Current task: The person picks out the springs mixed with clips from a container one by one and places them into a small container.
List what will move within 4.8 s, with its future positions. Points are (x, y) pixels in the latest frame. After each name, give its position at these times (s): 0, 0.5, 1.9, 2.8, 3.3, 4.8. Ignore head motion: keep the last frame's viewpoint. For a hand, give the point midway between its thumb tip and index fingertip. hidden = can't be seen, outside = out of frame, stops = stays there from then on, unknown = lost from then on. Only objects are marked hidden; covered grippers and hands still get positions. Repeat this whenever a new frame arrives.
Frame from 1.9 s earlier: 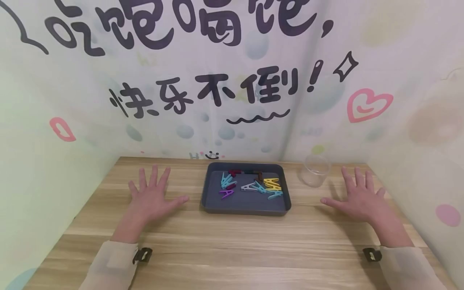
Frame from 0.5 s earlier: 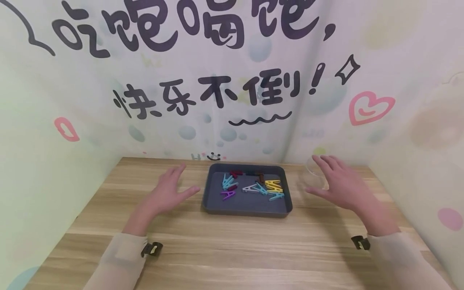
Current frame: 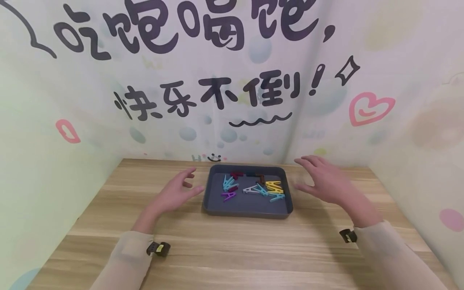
small brown spring: (262, 179) (262, 179) hidden (263, 179) (264, 177) (296, 164)
left hand: (199, 177) (203, 180) (207, 184) stops
right hand: (294, 174) (282, 173) (263, 178) (262, 182) (264, 178) (296, 166)

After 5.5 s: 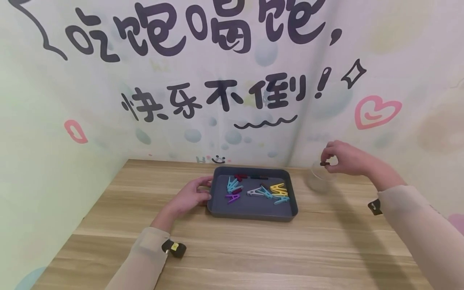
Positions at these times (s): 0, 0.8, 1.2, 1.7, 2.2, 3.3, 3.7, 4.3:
small brown spring: (325, 164) (324, 168) (313, 185) (313, 185) hidden hidden hidden hidden
right hand: (323, 167) (324, 171) (318, 163) (309, 163) (297, 166) (269, 179) (265, 183) (263, 186)

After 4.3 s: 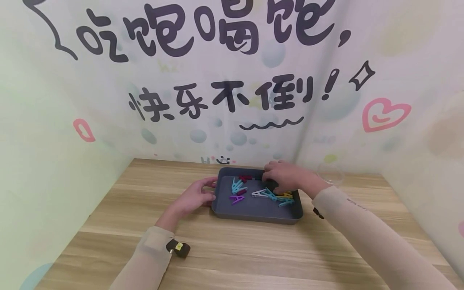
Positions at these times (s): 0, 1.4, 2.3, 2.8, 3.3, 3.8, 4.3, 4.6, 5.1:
small black spring: hidden hidden (292, 173) (309, 170) (326, 168) (334, 168) (333, 168) (328, 183) (328, 183)
right hand: (268, 188) (273, 181) (291, 174) (307, 172) (324, 170) (332, 171) (332, 172) (328, 168) (317, 166)

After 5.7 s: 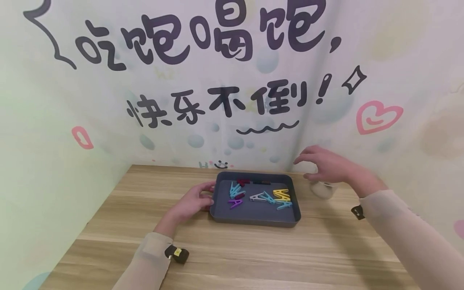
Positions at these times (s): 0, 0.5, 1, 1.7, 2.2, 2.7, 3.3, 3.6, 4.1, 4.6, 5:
small brown spring: (266, 183) (266, 183) (266, 183) hidden hidden (271, 180) (275, 179) (281, 177) (297, 175) (314, 172) (325, 172)
right hand: (299, 171) (282, 176) (271, 181) (268, 185) (268, 188) (273, 181) (277, 179) (283, 177) (297, 176) (314, 175) (325, 174)

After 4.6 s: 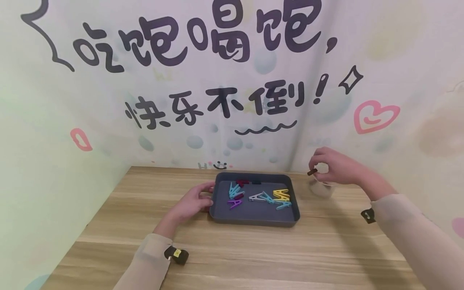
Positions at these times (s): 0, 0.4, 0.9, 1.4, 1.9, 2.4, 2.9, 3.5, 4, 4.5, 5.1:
small brown spring: (312, 172) (323, 171) (329, 172) (322, 189) (322, 189) hidden hidden hidden hidden hidden hidden
right hand: (312, 174) (323, 173) (330, 175) (324, 172) (311, 169) (295, 169) (279, 172) (266, 176) (259, 182) (258, 184) (260, 187)

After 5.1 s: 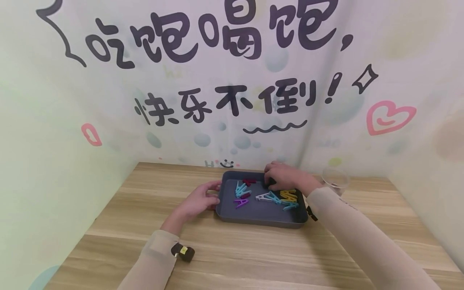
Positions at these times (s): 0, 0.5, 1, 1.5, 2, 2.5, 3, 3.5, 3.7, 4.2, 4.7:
small dark green spring: (268, 183) (271, 181) (276, 179) (283, 178) (298, 176) (313, 175) (328, 174) (338, 175) (338, 175) (329, 189) (329, 189)
right hand: (267, 187) (270, 183) (274, 181) (283, 180) (298, 178) (314, 177) (328, 177) (338, 177) (338, 177) (329, 169) (314, 168)

